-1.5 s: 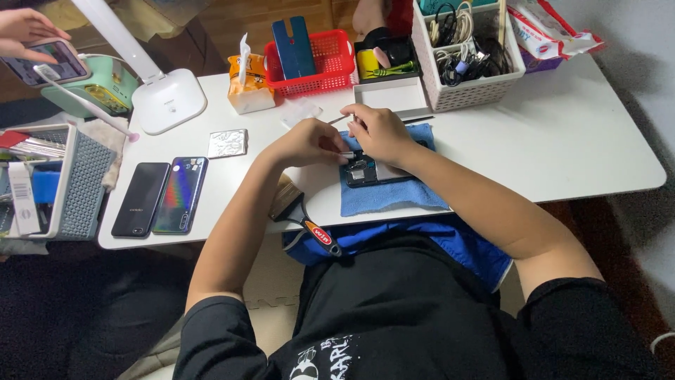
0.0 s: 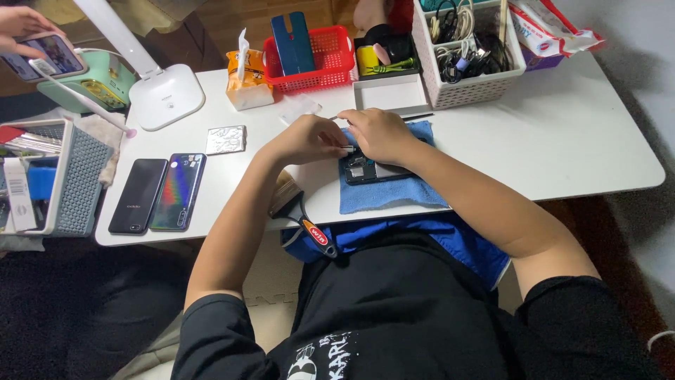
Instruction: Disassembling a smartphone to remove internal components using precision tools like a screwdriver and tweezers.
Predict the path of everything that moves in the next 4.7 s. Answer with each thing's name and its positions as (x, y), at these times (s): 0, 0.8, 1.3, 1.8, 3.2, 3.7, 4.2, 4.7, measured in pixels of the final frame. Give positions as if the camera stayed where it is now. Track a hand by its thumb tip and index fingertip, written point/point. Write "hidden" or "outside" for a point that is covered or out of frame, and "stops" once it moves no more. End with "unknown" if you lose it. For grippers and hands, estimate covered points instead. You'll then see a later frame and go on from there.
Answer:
small metal screwdriver bit: hidden (349, 122) (341, 131) (341, 133) (336, 136) stops
left hand: (347, 157)/(348, 144) (341, 162)/(347, 143) (342, 153)/(336, 147) (338, 147)/(332, 140) (320, 134)/(316, 128) (344, 148)/(354, 126) stops
right hand: (353, 128)/(340, 116) (350, 125)/(342, 120) (341, 130)/(340, 126) (343, 128)/(339, 128) (337, 136)/(334, 137) (336, 134)/(332, 132) stops

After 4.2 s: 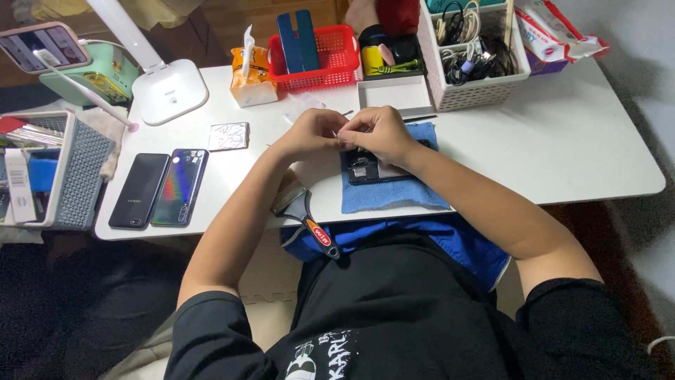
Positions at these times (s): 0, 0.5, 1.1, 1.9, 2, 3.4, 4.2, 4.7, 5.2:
left hand: (354, 146)/(357, 130) (353, 147)/(358, 128) (352, 147)/(358, 126) (351, 145)/(353, 133) (351, 147)/(351, 137) stops

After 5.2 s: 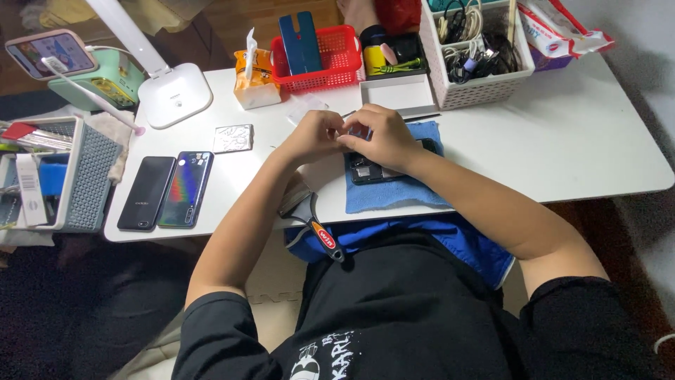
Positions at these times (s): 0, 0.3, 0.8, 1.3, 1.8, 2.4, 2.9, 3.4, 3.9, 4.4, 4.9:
red precision screwdriver: hidden hidden hidden (120, 189) (120, 189) (120, 189) (120, 189) (170, 166) (330, 163) (349, 143) (348, 138)
small metal screwdriver bit: (339, 134) (339, 136) (340, 117) (257, 125) (185, 133) (185, 133) (185, 133) (185, 133) (185, 133) hidden hidden
left hand: (354, 147)/(350, 138) (358, 149)/(350, 139) (341, 123)/(337, 115) (194, 116)/(183, 108) (160, 112)/(149, 122) (106, 94)/(120, 105) (123, 188)/(122, 184) (163, 176)/(163, 168) (336, 177)/(334, 168) (294, 152)/(293, 145) (200, 138)/(200, 133)
right hand: (342, 136)/(344, 129) (344, 133)/(346, 135) (349, 122)/(338, 108) (346, 130)/(340, 121) (342, 138)/(336, 128) (343, 137)/(338, 131) (344, 133)/(339, 125) (344, 132)/(338, 128) (337, 162)/(315, 133) (338, 139)/(322, 137) (338, 137)/(329, 138)

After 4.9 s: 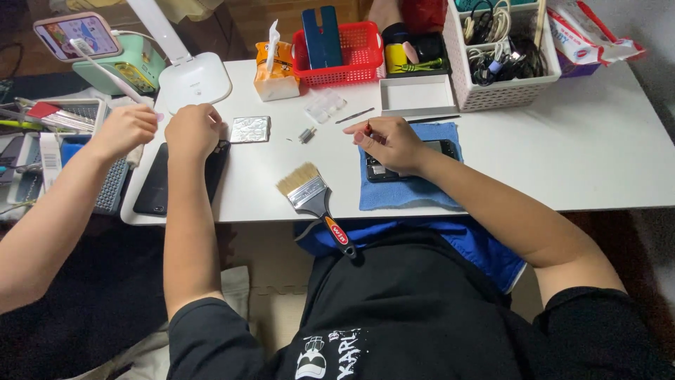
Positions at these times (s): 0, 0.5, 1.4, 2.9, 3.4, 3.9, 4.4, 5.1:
red precision screwdriver: (369, 132) (370, 127) (382, 109) (375, 112) (362, 122) (360, 123) (364, 124) (380, 106)
small silver metal magnet block: (307, 135) (307, 135) hidden (316, 133) (335, 112) (340, 116) (341, 119) (341, 112)
left hand: (217, 127)/(217, 121) (218, 122)/(218, 126) (332, 107)/(329, 105) (313, 139)/(313, 134) (335, 106)/(339, 101) (340, 112)/(342, 108) (341, 114)/(342, 112) (337, 104)/(348, 100)
right hand: (356, 131)/(346, 132) (357, 129)/(349, 135) (368, 109)/(369, 124) (366, 113)/(379, 134) (360, 120)/(367, 131) (358, 124)/(358, 124) (361, 123)/(360, 126) (365, 113)/(370, 110)

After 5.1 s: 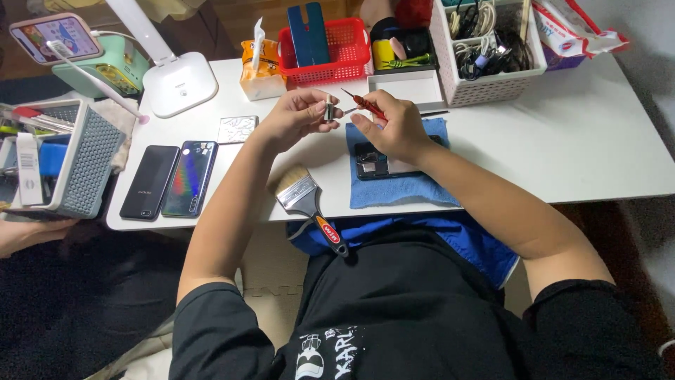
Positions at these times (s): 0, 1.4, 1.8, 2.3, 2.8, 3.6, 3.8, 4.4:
red precision screwdriver: (367, 106) (363, 118) (374, 105) (511, 4) (458, 38) (381, 86) (381, 83) (378, 90)
small silver metal magnet block: (329, 112) (344, 130) (340, 120) (340, 119) (338, 104) (362, 81) stops
left hand: (326, 103)/(337, 99) (343, 126)/(346, 119) (338, 112)/(339, 108) (338, 114)/(340, 112) (338, 99)/(338, 98) (359, 72)/(368, 72) stops
right hand: (354, 112)/(359, 109) (345, 128)/(350, 122) (356, 112)/(362, 110) (479, 1)/(492, 5) outside/(462, 18) (386, 85)/(375, 82) (387, 84)/(377, 81) (385, 91)/(376, 89)

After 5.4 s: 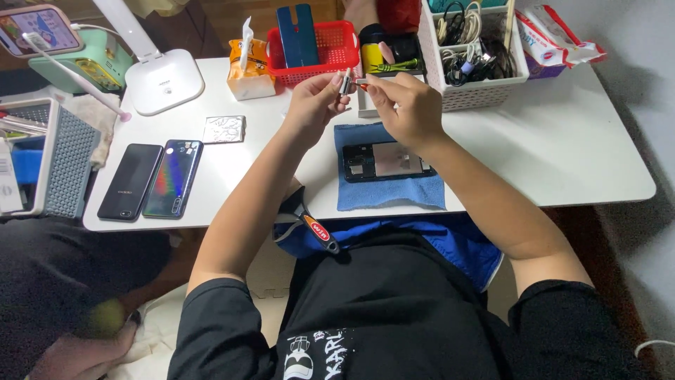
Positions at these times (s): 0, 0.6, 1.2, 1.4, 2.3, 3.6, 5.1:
red precision screwdriver: (365, 88) (370, 105) (405, 56) (394, 86) (372, 107) (365, 118) (361, 114)
left hand: (341, 76)/(350, 75) (341, 77)/(349, 76) (290, 97)/(288, 99) (267, 103)/(262, 95) (282, 90)/(271, 98) (297, 99)/(285, 101) (298, 99)/(286, 101)
right hand: (375, 85)/(366, 78) (364, 96)/(357, 92) (414, 70)/(390, 60) (405, 74)/(384, 61) (358, 105)/(354, 129) (351, 124)/(349, 130) (349, 130)/(349, 82)

